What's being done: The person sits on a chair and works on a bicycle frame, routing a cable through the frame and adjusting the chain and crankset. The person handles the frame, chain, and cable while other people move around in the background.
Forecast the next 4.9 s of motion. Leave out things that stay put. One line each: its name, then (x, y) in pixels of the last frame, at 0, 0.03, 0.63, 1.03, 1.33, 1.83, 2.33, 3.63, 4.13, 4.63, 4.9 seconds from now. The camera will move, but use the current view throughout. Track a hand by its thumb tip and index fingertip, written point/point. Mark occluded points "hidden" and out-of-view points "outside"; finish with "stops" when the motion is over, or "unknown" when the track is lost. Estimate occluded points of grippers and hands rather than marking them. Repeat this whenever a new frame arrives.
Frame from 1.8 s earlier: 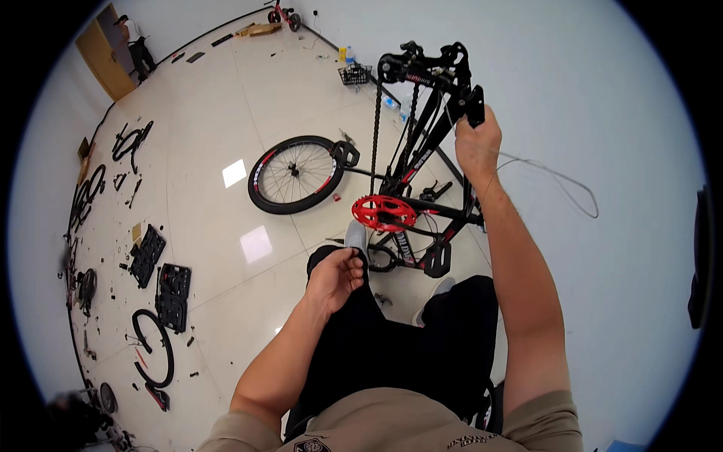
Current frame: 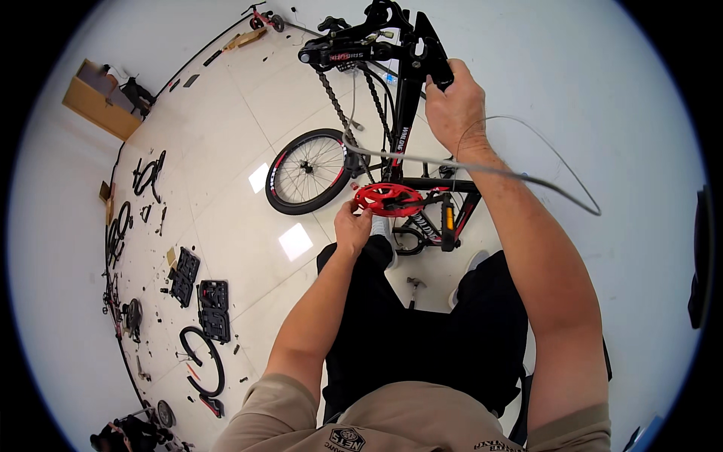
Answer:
black bicycle frame: (402, 158) (402, 158) (402, 160) (397, 159) (399, 156) (410, 167) (425, 163) (433, 171) (434, 175) (447, 161) (447, 156)
red crankset with black pedals: (389, 200) (389, 200) (392, 199) (387, 200) (388, 199) (398, 197) (408, 198) (403, 202) (404, 206) (416, 182) (416, 182)
left hand: (369, 209)/(359, 202) (368, 209)/(359, 203) (374, 216)/(364, 187) (359, 214)/(335, 192) (377, 217)/(357, 192) (389, 213)/(358, 195) (391, 218)/(374, 185) (385, 218)/(370, 201) (386, 224)/(371, 202) (389, 225)/(376, 208) (419, 242)/(406, 229)
right hand: (431, 78)/(440, 72) (430, 77)/(440, 71) (430, 77)/(441, 71) (427, 78)/(438, 70) (431, 80)/(440, 70) (445, 79)/(448, 76) (481, 89)/(483, 83) (481, 85)/(485, 83) (487, 102)/(493, 87) (505, 94)/(506, 99) (500, 94)/(500, 98)

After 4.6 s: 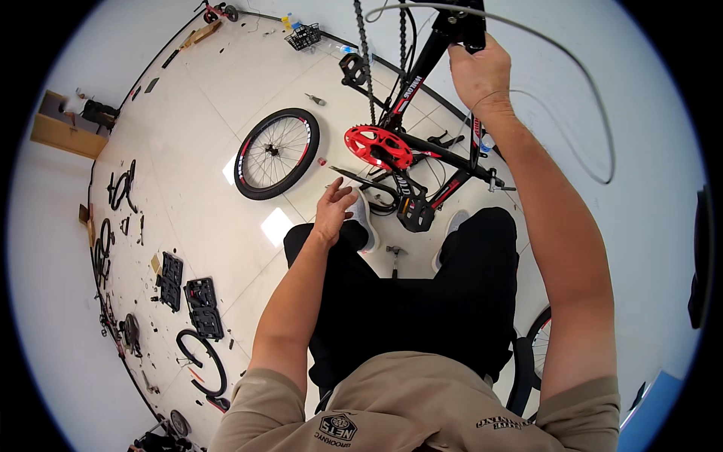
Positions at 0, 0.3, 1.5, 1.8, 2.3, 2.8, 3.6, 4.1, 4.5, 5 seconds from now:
black bicycle frame: (400, 118) (399, 112) (395, 102) stops
left hand: (355, 194)/(341, 179) (388, 207)/(375, 196) (323, 181)/(316, 182) (403, 213)/(398, 206) (301, 185)/(300, 193) (312, 190)/(326, 192) (311, 191)/(333, 191) (314, 188)/(336, 189) (309, 189)/(332, 190) (349, 185)/(358, 188)
right hand: (453, 41)/(455, 46) (447, 42)/(449, 46) (436, 45)/(435, 38) (441, 43)/(438, 35) (432, 40)/(435, 29) (436, 39)/(438, 33) (439, 42)/(441, 35) stops

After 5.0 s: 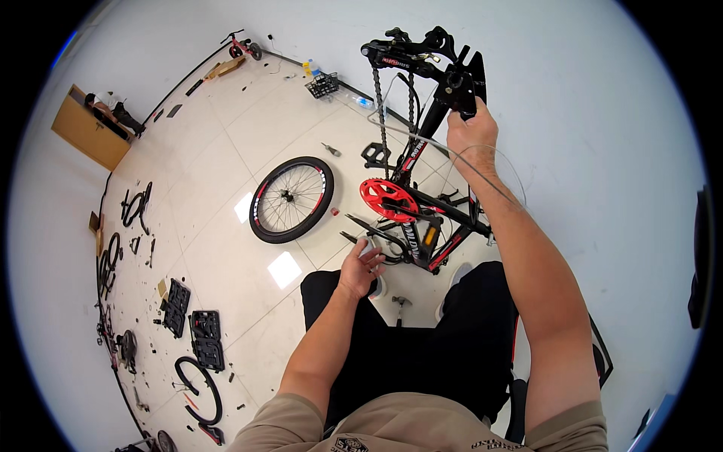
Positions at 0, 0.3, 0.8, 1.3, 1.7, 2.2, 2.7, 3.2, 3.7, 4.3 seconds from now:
left hand: (362, 239)/(369, 241) (375, 242)/(382, 243) (409, 260)/(415, 231) (402, 247)/(415, 216) (352, 238)/(342, 233) (390, 277)/(390, 280) (412, 301)/(406, 295) stops

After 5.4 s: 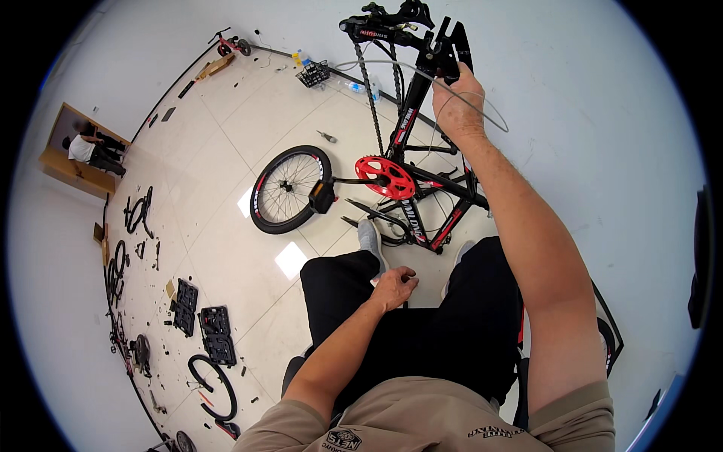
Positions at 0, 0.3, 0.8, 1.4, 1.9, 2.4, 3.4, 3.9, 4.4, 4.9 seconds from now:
black bicycle frame: (401, 145) (400, 146) (399, 150) (410, 145) (399, 150) (395, 148) (399, 145) (399, 145) (400, 152) (418, 138)
left hand: (416, 281)/(410, 274) (416, 280)/(410, 273) (418, 278)/(415, 273) (420, 264)/(416, 254) (383, 242)/(387, 247) (367, 222)/(344, 219) (415, 273)/(412, 264) (404, 269)/(403, 259) (370, 295)/(368, 281) (397, 299)/(395, 279)
right hand: (437, 77)/(443, 74) (437, 77)/(442, 73) (439, 80)/(441, 64) (455, 82)/(454, 73) (441, 79)/(446, 68) (433, 73)/(439, 71) (434, 78)/(439, 76) (435, 75)/(443, 74) (441, 75)/(444, 64) (468, 70)/(469, 68)

